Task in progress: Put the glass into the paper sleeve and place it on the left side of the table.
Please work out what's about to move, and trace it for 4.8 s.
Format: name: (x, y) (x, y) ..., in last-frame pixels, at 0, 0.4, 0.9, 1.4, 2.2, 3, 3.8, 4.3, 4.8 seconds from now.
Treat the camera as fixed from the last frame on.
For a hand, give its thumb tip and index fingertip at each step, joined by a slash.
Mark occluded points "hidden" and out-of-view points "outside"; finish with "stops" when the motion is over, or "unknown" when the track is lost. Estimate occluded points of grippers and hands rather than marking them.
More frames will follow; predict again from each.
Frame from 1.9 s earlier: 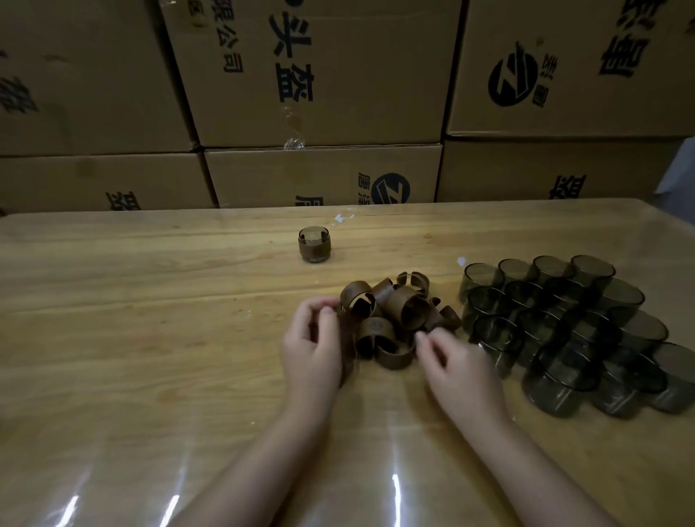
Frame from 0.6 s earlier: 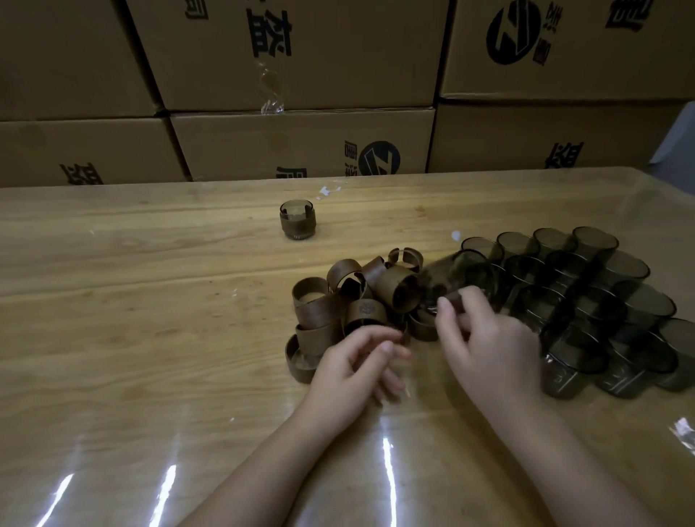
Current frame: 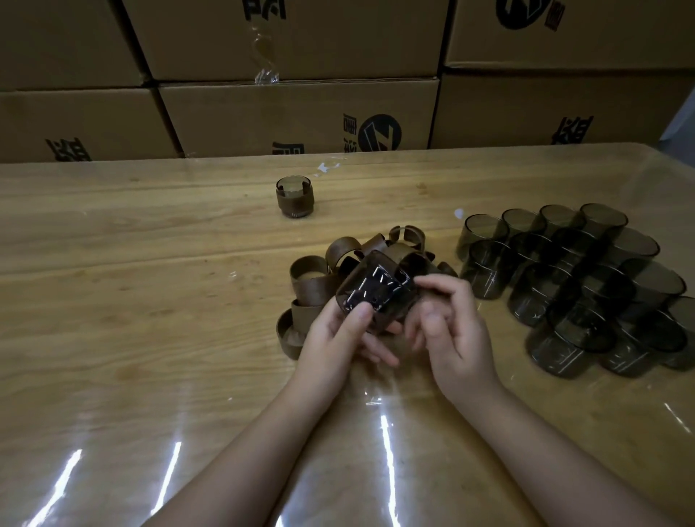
smoky glass cup: (376, 290) (372, 287) (371, 284) (404, 298) (374, 285) (394, 290) (390, 300) (395, 288) (410, 289)
left hand: (380, 307)/(380, 295) (382, 310)/(368, 289) (391, 323)/(329, 261) (405, 335)/(371, 265) (390, 320)/(336, 261) (388, 332)/(373, 271) (395, 328)/(354, 258) (391, 324)/(357, 257) (399, 335)/(373, 266)
right hand: (423, 303)/(417, 278) (421, 299)/(406, 261) (435, 298)/(415, 267) (453, 289)/(430, 253) (461, 282)/(417, 266) (469, 281)/(427, 258) (396, 316)/(410, 265) (395, 312)/(423, 265) (413, 302)/(430, 263)

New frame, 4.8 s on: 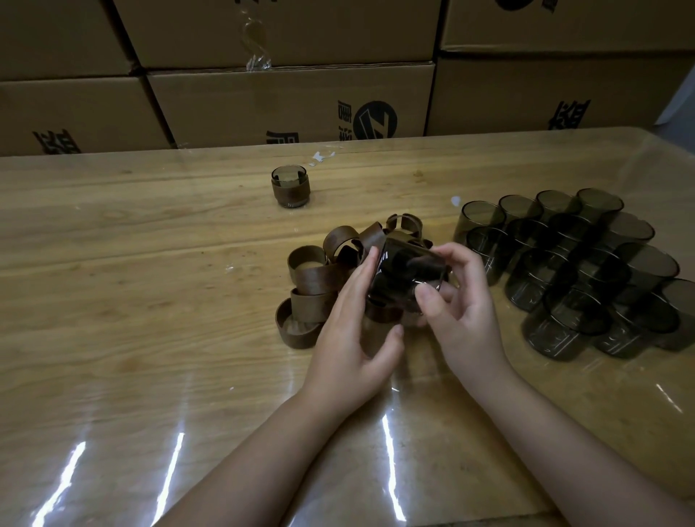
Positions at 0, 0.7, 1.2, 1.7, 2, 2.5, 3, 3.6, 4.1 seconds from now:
smoky glass cup: (408, 276) (406, 268) (391, 292) (412, 274) (398, 276) (387, 224) (393, 225) (372, 222) (402, 240)
left hand: (397, 322)/(371, 254) (388, 315)/(368, 250) (397, 322)/(360, 251) (396, 318)/(370, 253) (405, 293)/(373, 224) (370, 186)/(384, 187) (363, 196)/(387, 194) (387, 194)/(395, 180) (389, 187)/(410, 195)
right hand: (412, 289)/(428, 250) (404, 289)/(427, 240) (397, 305)/(401, 257) (425, 283)/(427, 246) (424, 271)/(402, 245) (388, 200)/(395, 175) (374, 201)/(360, 180) (402, 177)/(377, 181) (384, 207)/(381, 187)

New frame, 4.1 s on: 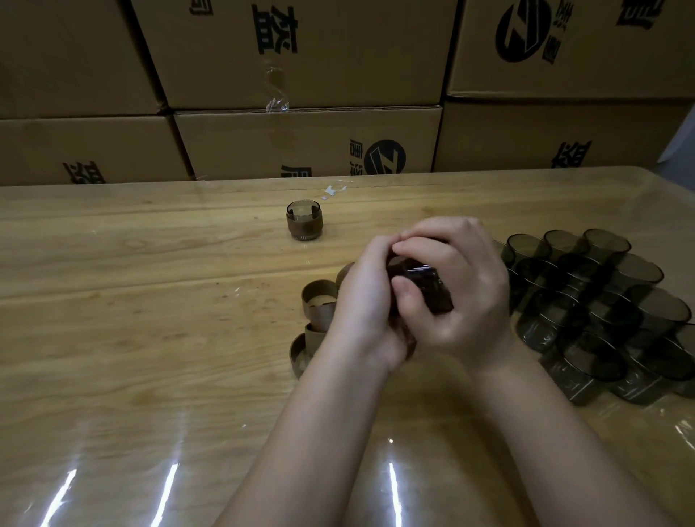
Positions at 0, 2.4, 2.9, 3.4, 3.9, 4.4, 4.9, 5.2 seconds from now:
smoky glass cup: (418, 285) (364, 217) (343, 221) (361, 248) (366, 244) (386, 243) stops
brown paper sleeve: hidden (450, 301) (444, 296) (425, 202) (389, 220) (404, 237) (393, 240) (393, 237)
left hand: (406, 232)/(426, 241) (408, 237)/(349, 176) (380, 246)/(345, 196) (336, 212)/(369, 225) (365, 211)/(373, 223) (375, 224)/(384, 211) (379, 219)/(378, 204) (370, 224)/(378, 202)
right hand: (402, 254)/(399, 235) (460, 180)/(419, 200) (447, 300)/(440, 297) (439, 224)/(433, 211) (406, 260)/(394, 255) (432, 191)/(382, 206) (417, 197)/(378, 207) (429, 192)/(386, 219)

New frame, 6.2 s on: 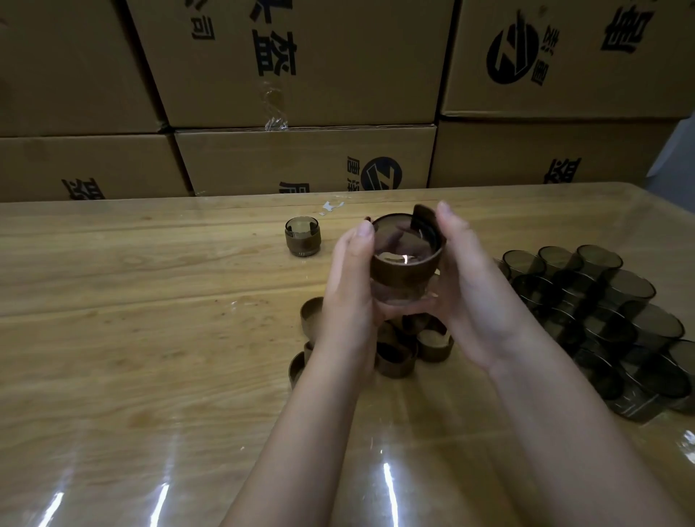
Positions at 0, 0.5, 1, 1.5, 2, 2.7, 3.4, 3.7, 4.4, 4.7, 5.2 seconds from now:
smoky glass cup: (403, 259) (402, 265) (399, 269) (388, 268) (384, 261) (388, 279) (398, 310) (401, 313) (395, 305) (407, 313) (459, 275)
brown paper sleeve: (404, 259) (403, 259) (399, 271) (389, 277) (385, 271) (388, 277) (399, 312) (401, 315) (395, 306) (408, 316) (459, 270)
left hand: (374, 222)/(390, 229) (368, 226)/(404, 238) (364, 232)/(397, 243) (341, 240)/(374, 245) (347, 242)/(385, 242) (361, 237)/(393, 232) (360, 232)/(390, 254) (362, 226)/(385, 245) (357, 230)/(375, 240) (377, 234)/(394, 244) (469, 282)/(441, 230)
right hand: (431, 205)/(375, 230) (429, 216)/(381, 236) (420, 231)/(395, 242) (412, 235)/(393, 244) (414, 229)/(383, 235) (386, 252)/(381, 219) (428, 221)/(391, 226) (438, 218)/(412, 253) (422, 217)/(394, 248) (446, 212)/(422, 263) (505, 198)/(487, 231)

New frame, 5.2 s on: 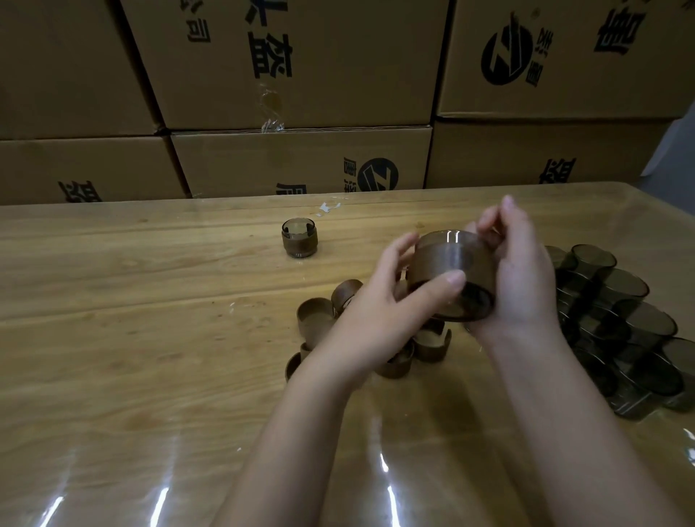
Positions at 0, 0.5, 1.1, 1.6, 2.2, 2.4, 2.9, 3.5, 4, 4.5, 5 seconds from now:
smoky glass cup: (452, 275) (384, 242) (358, 259) (329, 229) (339, 221) (333, 230) (333, 235) stops
brown paper sleeve: (452, 269) (384, 245) (359, 267) (331, 232) (340, 225) (334, 233) (334, 238) stops
smoky glass cup: hidden hidden hidden (487, 310) (487, 310) (487, 310) (487, 310) (487, 310) (487, 310) (487, 310) (470, 310)
left hand: (461, 282)/(435, 230) (393, 266)/(368, 224) (380, 262)/(345, 220) (343, 216)/(304, 208) (360, 218)/(331, 197) (352, 225)/(324, 208) (351, 228)/(322, 212) (368, 281)/(377, 312) (427, 383)/(430, 426) (398, 356)/(413, 394) (402, 359)/(412, 388)
right hand: (497, 198)/(480, 231) (416, 240)/(405, 217) (388, 259)/(385, 231) (362, 398)/(349, 408) (375, 403)/(348, 413) (372, 396)/(350, 411) (376, 400)/(353, 410) (382, 408)/(353, 417) (440, 350)/(426, 333) (466, 329)/(483, 297) (473, 327)/(471, 318)

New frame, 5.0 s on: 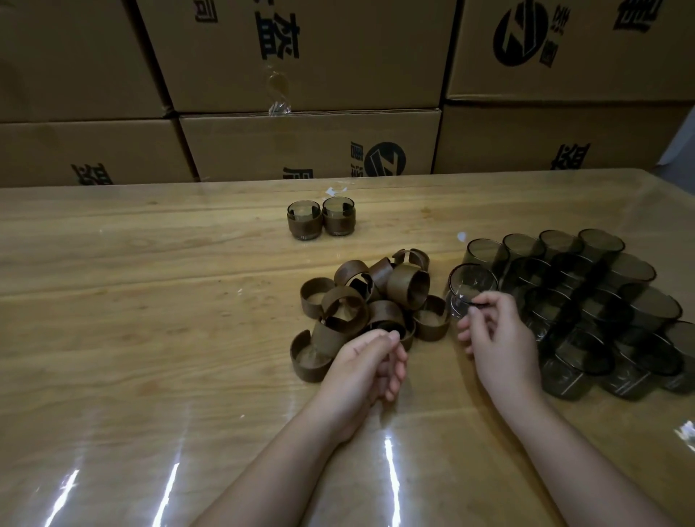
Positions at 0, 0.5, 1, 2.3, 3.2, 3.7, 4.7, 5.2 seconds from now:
smoky glass cup: (471, 290) (412, 302) (399, 315) (400, 322) (419, 344) (387, 315) (382, 314) (388, 313)
left hand: (401, 334)/(410, 361) (390, 318)/(408, 298) (381, 318)/(413, 317) (408, 347)/(382, 299) (431, 376)/(405, 305) (403, 344)/(356, 284) (398, 342)/(350, 287) (401, 342)/(367, 288)
right hand: (474, 307)/(472, 298) (439, 328)/(438, 319) (435, 327)/(427, 297) (443, 324)/(419, 298) (445, 329)/(430, 290) (433, 329)/(405, 316) (445, 321)/(403, 311) (443, 328)/(420, 296)

